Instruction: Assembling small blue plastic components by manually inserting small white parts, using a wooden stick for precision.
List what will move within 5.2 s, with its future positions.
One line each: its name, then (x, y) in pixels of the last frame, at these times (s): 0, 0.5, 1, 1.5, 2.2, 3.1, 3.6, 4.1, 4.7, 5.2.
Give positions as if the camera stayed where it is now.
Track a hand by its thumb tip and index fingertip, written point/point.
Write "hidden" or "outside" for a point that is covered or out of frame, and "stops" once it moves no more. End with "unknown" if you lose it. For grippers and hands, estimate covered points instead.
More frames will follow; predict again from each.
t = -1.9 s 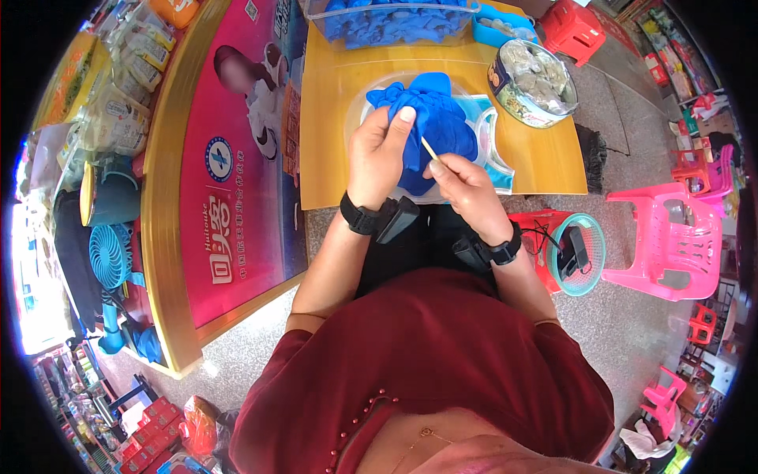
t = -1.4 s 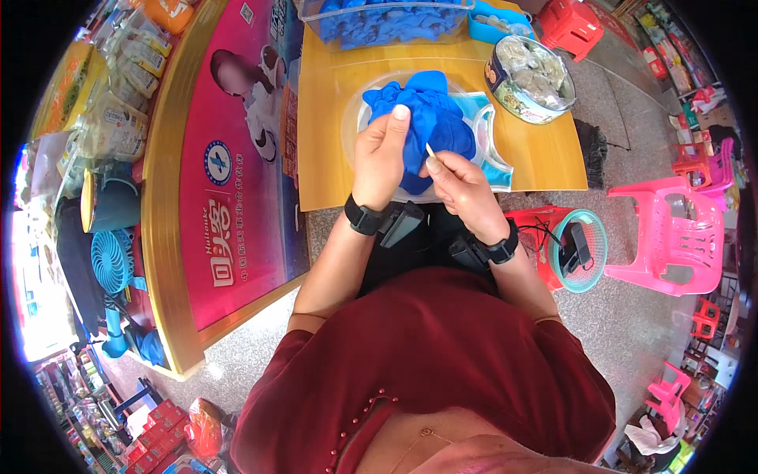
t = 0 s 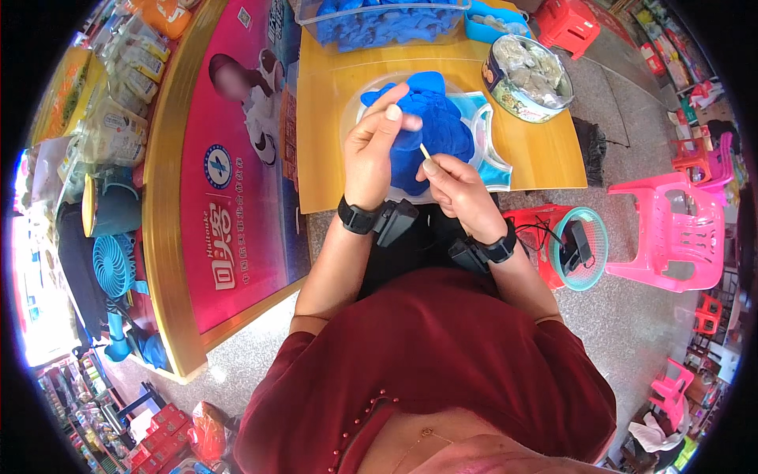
thin wooden stick: (426, 154) (434, 152) (441, 150) (439, 147) (447, 147) (463, 225) (478, 163) (486, 117) (511, 129) (511, 129)
small blue fabric piece: (409, 137) (425, 124) (429, 119) (428, 122) (430, 146) (441, 145) (435, 154) (409, 121) (445, 111) (436, 107)
left hand: (397, 114)/(411, 108) (421, 125)/(415, 103) (413, 120)/(411, 122) (412, 120)/(409, 106) (420, 127)/(418, 122) (423, 122)/(424, 108) (419, 125)/(419, 123) (375, 104)/(381, 105) (389, 107)/(403, 106) (412, 121)/(407, 104)

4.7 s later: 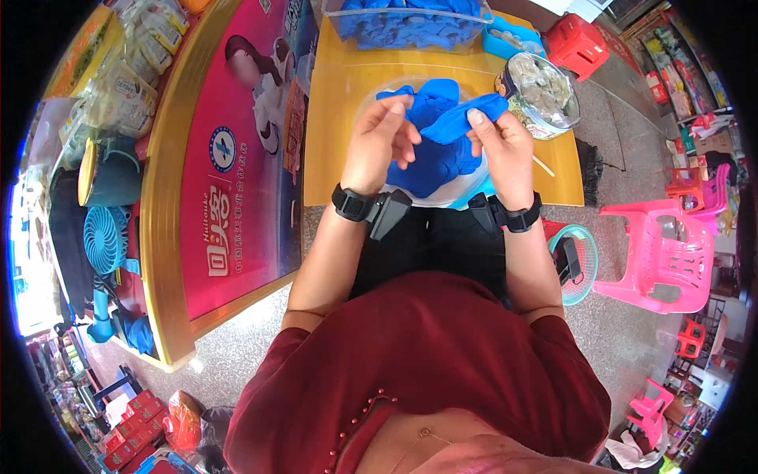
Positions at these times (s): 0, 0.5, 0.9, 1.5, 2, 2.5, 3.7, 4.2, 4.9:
small blue fabric piece: (459, 118) (451, 114) (444, 132) (433, 147) (437, 147) (416, 150) (414, 147) (412, 145) (411, 138)
small clear bag of beige filling: hidden hidden hidden hidden hidden hidden (537, 91) (550, 93) (436, 142)
left hand: (405, 109)/(417, 109) (426, 125)/(423, 108) (453, 145)/(447, 122) (434, 131)/(430, 128) (444, 136)/(437, 134) (416, 137)/(409, 134) (414, 128)/(410, 128) (415, 128)/(407, 126) (407, 121)/(403, 115)
right hand: (472, 113)/(469, 117) (470, 114)/(468, 130) (457, 131)/(462, 152) (446, 132)/(442, 138) (452, 134)/(445, 141) (509, 106)/(509, 104) (546, 93)/(536, 84) (558, 80)/(540, 63) (431, 129)/(426, 127)

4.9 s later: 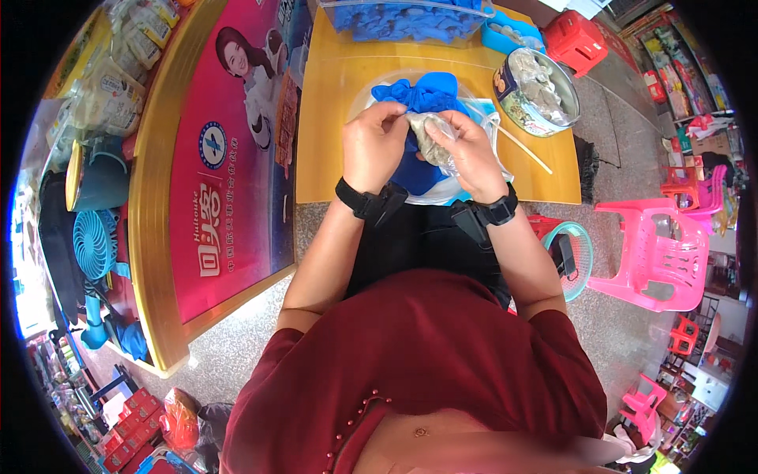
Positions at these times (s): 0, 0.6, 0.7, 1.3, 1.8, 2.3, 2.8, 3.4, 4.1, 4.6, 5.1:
small blue fabric piece: (409, 133) (418, 133) (414, 136) (417, 134) (424, 126) (426, 126) (429, 124) (434, 126) (415, 125) (419, 131) (422, 131)
small clear bag of beige filling: (435, 137) (437, 129) (432, 135) (438, 148) (436, 145) (440, 146) (442, 150) (446, 148) (448, 134) (458, 125) (456, 126)
left hand: (405, 115)/(401, 109) (412, 116)/(411, 110) (408, 116)/(407, 109) (419, 119)/(424, 111) (418, 118)/(421, 111) (423, 121)/(422, 112) (423, 119)/(423, 115) (429, 126)/(429, 122) (431, 122)/(435, 108) (431, 126)/(432, 112) (434, 126)/(434, 104)
right hand: (429, 123)/(424, 121) (431, 121)/(433, 113) (426, 129)/(426, 121) (436, 125)/(432, 125) (434, 124)/(438, 117) (436, 123)/(439, 116) (448, 125)/(441, 122) (446, 123)/(450, 124) (460, 126)/(445, 113) (446, 130)/(442, 114) (443, 128)/(437, 124)

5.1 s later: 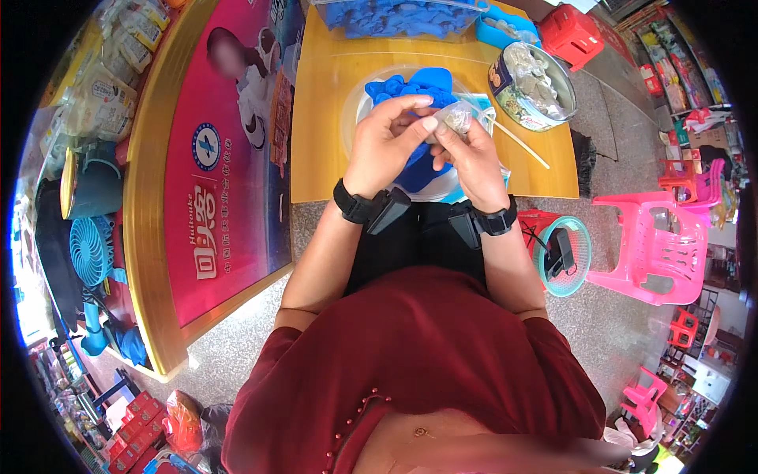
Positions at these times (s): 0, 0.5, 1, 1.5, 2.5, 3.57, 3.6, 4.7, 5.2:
small blue fabric piece: (417, 128) (413, 130) (413, 128) (421, 142) (430, 138) (438, 143) (438, 143) (431, 135) (452, 139)
small clear bag of beige filling: (451, 122) (456, 122) (467, 128) (462, 126) (446, 145) (454, 149) (455, 150) (444, 140) (463, 146)
left hand: (429, 123)/(429, 100) (427, 122)/(428, 113) (423, 118)/(420, 109) (437, 122)/(432, 117) (443, 125)/(449, 117) (443, 134)/(441, 110) (444, 135)/(441, 111) (432, 125)/(428, 105) (454, 145)/(456, 126)
right hand: (438, 124)/(432, 121) (463, 111)/(445, 114) (437, 131)/(435, 126) (446, 128)/(449, 120) (436, 132)/(438, 129) (455, 128)/(456, 126) (457, 127)/(458, 124) (443, 138)/(442, 122) (454, 139)/(452, 130)

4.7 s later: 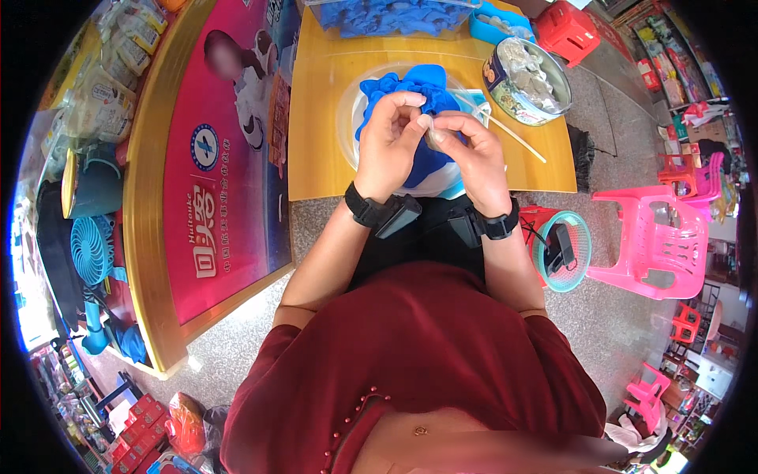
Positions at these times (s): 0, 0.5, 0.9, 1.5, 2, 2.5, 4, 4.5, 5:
small blue fabric piece: (425, 130) (446, 135) (435, 146) (427, 147) (434, 147) (448, 153) (437, 144) (444, 150) (445, 151)
small clear bag of beige filling: (438, 135) (458, 141) (458, 135) (447, 141) (455, 135) (468, 133) stops
left hand: (425, 121)/(422, 101) (448, 140)/(449, 121) (425, 113)/(426, 134) (423, 107)/(437, 129) (421, 110)/(444, 128) (439, 129)/(436, 137) (427, 117)/(437, 120) (449, 134)/(441, 129) (445, 143)/(437, 136)
right hand: (437, 133)/(436, 118) (448, 134)/(446, 126) (443, 134)/(443, 129) (442, 152)/(446, 128) (444, 140)/(455, 110) (456, 139)/(469, 119) (449, 136)/(450, 127) (456, 134)/(461, 127) (458, 135)/(459, 127)

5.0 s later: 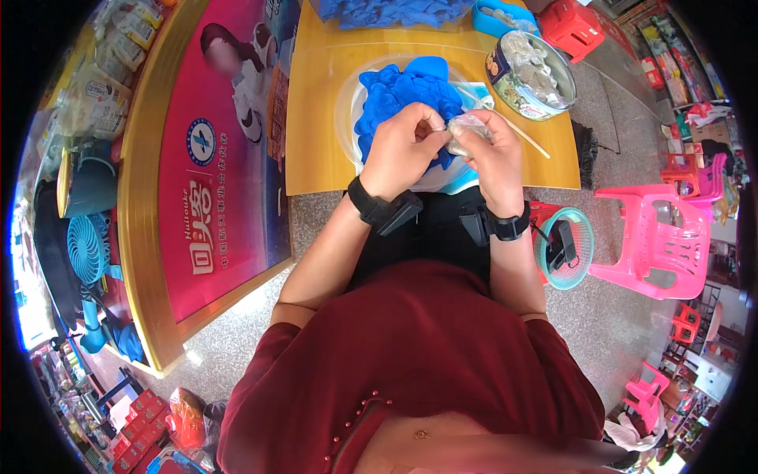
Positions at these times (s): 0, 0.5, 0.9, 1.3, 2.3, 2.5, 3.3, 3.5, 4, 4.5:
small blue fabric piece: (445, 145) (443, 142) (439, 142) (434, 139) (458, 123) (448, 122) (464, 121) (465, 125) (441, 142) (446, 154)
small clear bag of beige filling: (465, 132) (459, 139) (456, 137) (449, 136) (463, 132) (450, 139) (450, 150) (451, 152) (442, 123) (456, 132)
left hand: (445, 136)/(438, 129) (431, 136)/(432, 119) (433, 129)/(433, 116) (430, 122)/(430, 109) (446, 130)/(445, 120) (440, 127)/(437, 115) (443, 134)/(449, 125) (452, 140)/(455, 123) (437, 116)/(432, 103) (430, 113)/(430, 104)
right hand: (460, 128)/(460, 121) (450, 135)/(450, 127) (452, 132)/(449, 121) (452, 139)/(442, 125) (456, 122)/(457, 114) (451, 127)/(447, 122) (453, 125)/(455, 114) (453, 132)/(450, 121) (452, 125)/(456, 102) (448, 131)/(445, 118)

